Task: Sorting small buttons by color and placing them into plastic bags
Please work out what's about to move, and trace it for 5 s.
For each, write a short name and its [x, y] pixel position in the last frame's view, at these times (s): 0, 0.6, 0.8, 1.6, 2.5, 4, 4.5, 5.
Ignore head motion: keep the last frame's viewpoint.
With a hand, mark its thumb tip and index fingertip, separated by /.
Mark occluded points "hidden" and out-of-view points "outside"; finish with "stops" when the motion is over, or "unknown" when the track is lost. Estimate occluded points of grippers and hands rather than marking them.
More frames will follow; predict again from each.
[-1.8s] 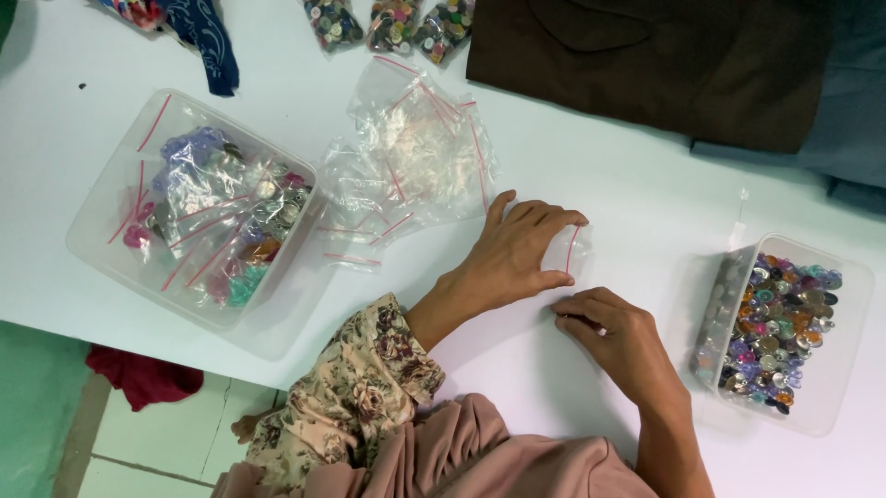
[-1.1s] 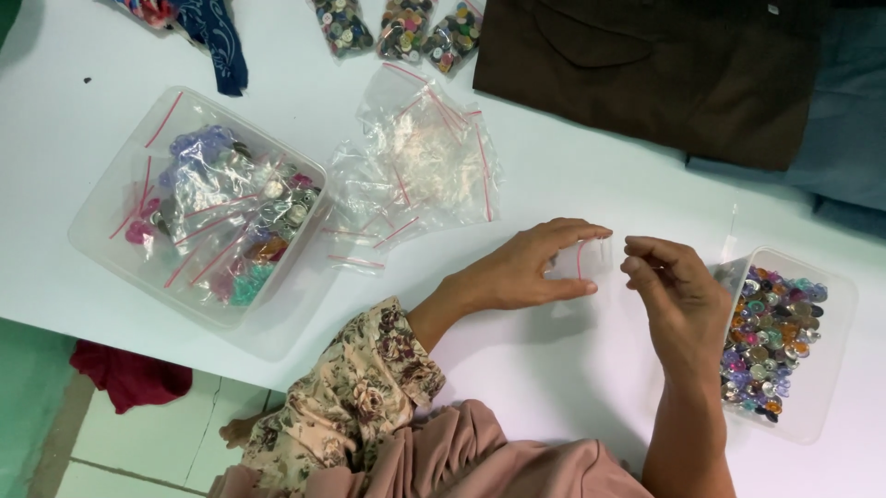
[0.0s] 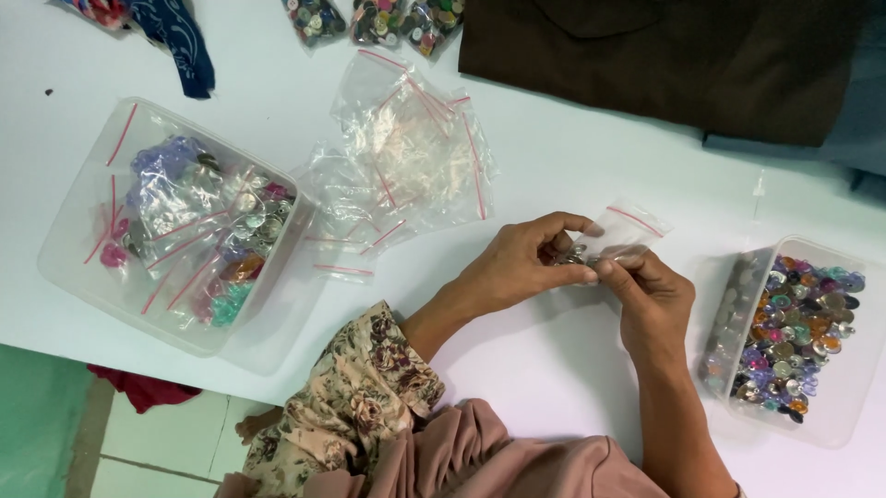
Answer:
small zip bag with silver buttons: [612, 238] [620, 232] [620, 241] [607, 249] [599, 240] [588, 251] stops
left hand: [591, 280]/[592, 233] [592, 253]/[589, 245] [582, 250]/[586, 249] [582, 235]/[585, 222] [566, 246]/[564, 242] [580, 274]/[554, 263] [576, 270]/[545, 270] [575, 265]/[546, 271]
right hand: [601, 260]/[603, 266] [597, 263]/[602, 252] [606, 262]/[607, 262] [585, 263]/[597, 258] [589, 255]/[597, 254] [597, 262]/[597, 261] [624, 252]/[622, 250] [591, 258]/[598, 253]

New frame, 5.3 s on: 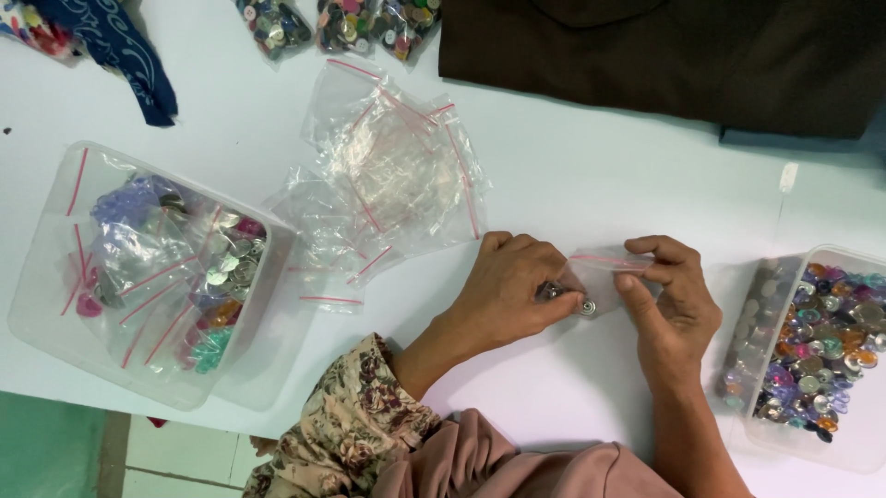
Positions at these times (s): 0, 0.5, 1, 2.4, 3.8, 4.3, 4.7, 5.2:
small zip bag with silver buttons: [595, 279] [593, 282] [586, 277] [595, 278] [592, 287] [590, 289] [585, 284] [566, 271]
left hand: [584, 299]/[557, 300] [594, 303]/[574, 291] [582, 279]/[563, 274] [591, 290]/[583, 282] [588, 288]/[584, 282] [598, 298]/[590, 289] [591, 287]/[588, 279] [562, 256]/[558, 255]
right hand: [622, 276]/[627, 281] [613, 278]/[617, 276] [621, 274]/[622, 268] [622, 282]/[626, 278] [626, 285]/[621, 283] [603, 294]/[602, 291] [583, 303]/[586, 294] [553, 310]/[559, 308]

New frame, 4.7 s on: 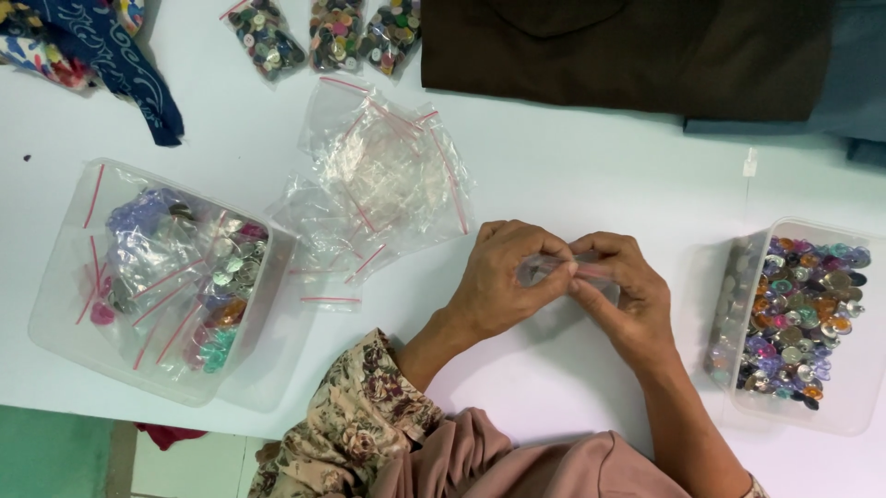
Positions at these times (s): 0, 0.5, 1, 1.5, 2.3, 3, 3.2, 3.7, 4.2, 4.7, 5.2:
small zip bag with silver buttons: [570, 273] [552, 260] [530, 233] [262, 253] [196, 242] [197, 266] stops
left hand: [570, 267]/[567, 260] [541, 240]/[537, 239] [498, 246]/[496, 249] [144, 290]/[135, 295] [149, 255]/[78, 239] [772, 384]/[800, 345] [745, 320]/[758, 288] [731, 336]/[774, 302] [762, 310]/[802, 267] [704, 380]/[784, 307] [749, 316]/[784, 282]
right hand: [566, 285]/[568, 277] [538, 293]/[544, 291] [524, 281]/[520, 268] [255, 305]/[248, 278] [285, 268]/[253, 241] [863, 439]/outside [813, 421]/[852, 354] [816, 378]/[821, 318] [827, 365]/[828, 295] [812, 415]/[838, 348] [803, 359]/[842, 304]

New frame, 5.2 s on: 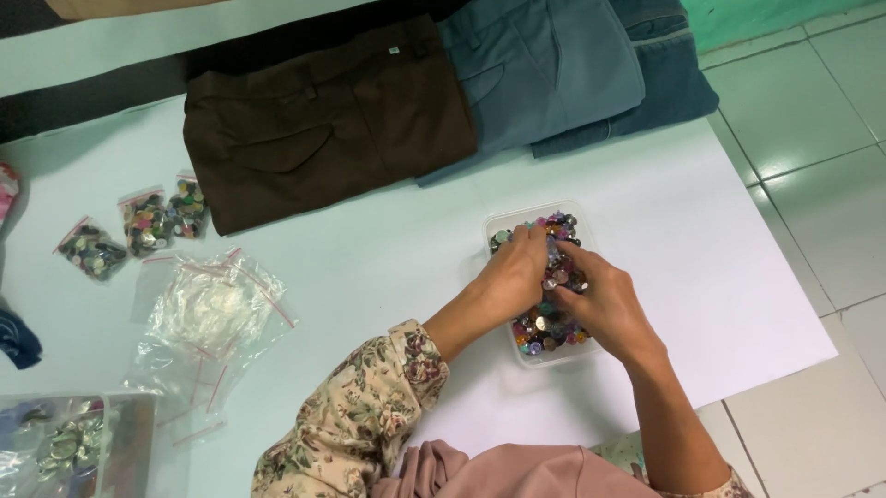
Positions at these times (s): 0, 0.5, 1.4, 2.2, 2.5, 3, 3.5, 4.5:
pink button: hidden hidden hidden hidden hidden [423, 288] [390, 284] [385, 290]
pink button: hidden hidden hidden hidden [556, 272] [426, 286] [389, 285] [396, 284]
left hand: [525, 278]/[535, 243] [561, 280]/[573, 235] [533, 295]/[543, 256] [551, 278]/[550, 268] [543, 274]/[540, 265] [422, 295]/[415, 284] [391, 296]/[388, 283] [510, 298]/[511, 293]
right hand: [557, 292]/[563, 241] [577, 278]/[583, 255] [567, 295]/[558, 257] [575, 285]/[566, 268] [567, 282]/[559, 262] [441, 282]/[425, 271] [407, 290]/[393, 276] [539, 304]/[535, 291]

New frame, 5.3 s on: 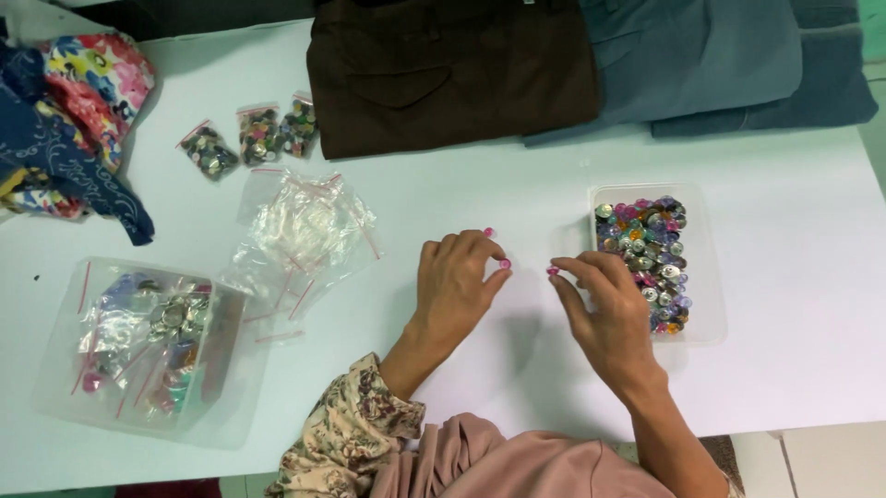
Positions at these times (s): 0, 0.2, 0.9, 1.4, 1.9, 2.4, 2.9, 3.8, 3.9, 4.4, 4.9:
pink button: [505, 264] [474, 261] stops
pink button: [552, 271] [501, 264] [496, 258] [494, 250] stops
pink button: hidden hidden hidden hidden hidden hidden [601, 265] [482, 282] [482, 281] [479, 278] [477, 276]
pink button: hidden hidden hidden hidden hidden hidden [609, 267] [495, 281] stops
left hand: [507, 274]/[499, 260] [476, 269]/[466, 258] [487, 266]/[474, 254] [481, 259]/[467, 246] [617, 274]/[618, 270] [611, 270]/[614, 270] [595, 265]/[586, 259] [483, 290]/[473, 279] [485, 290]/[475, 275] [538, 280]/[536, 269] [600, 257]/[601, 252]
right hand: [555, 276]/[556, 263] [507, 267]/[502, 257] [501, 262]/[499, 250] [508, 269]/[499, 254] [651, 275]/[645, 262] [638, 280]/[639, 272] [614, 273]/[611, 262] [495, 283]/[488, 268] [495, 284]/[490, 267] [558, 286]/[549, 262] [635, 210]/[648, 204]

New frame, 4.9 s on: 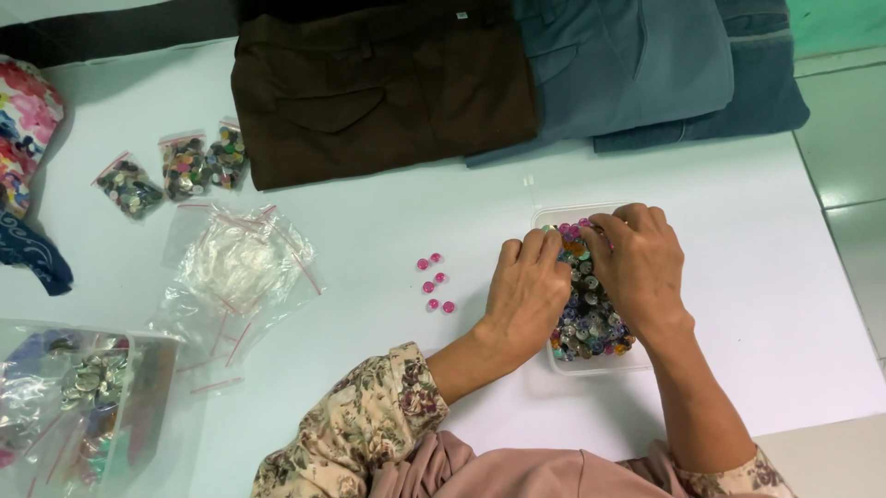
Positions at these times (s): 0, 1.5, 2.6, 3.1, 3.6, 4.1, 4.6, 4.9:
pink button: hidden [591, 307] [447, 342] hidden hidden hidden hidden [448, 342]
pink button: hidden hidden hidden hidden hidden hidden [532, 275] [443, 358]
pink button: hidden hidden hidden hidden hidden hidden [569, 288] [473, 373]
left hand: [554, 280]/[553, 277] [574, 304]/[563, 291] [438, 341]/[430, 328] [531, 279]/[527, 271] [559, 233]/[559, 239] [558, 233]/[562, 238] [527, 276]/[518, 273] [445, 360]/[436, 348]
right hand: [586, 231]/[598, 224] [590, 314]/[596, 306] [457, 344]/[454, 333] [582, 306]/[578, 295] [586, 255]/[585, 240] [591, 252]/[589, 249] [576, 294]/[574, 279] [482, 378]/[474, 361]

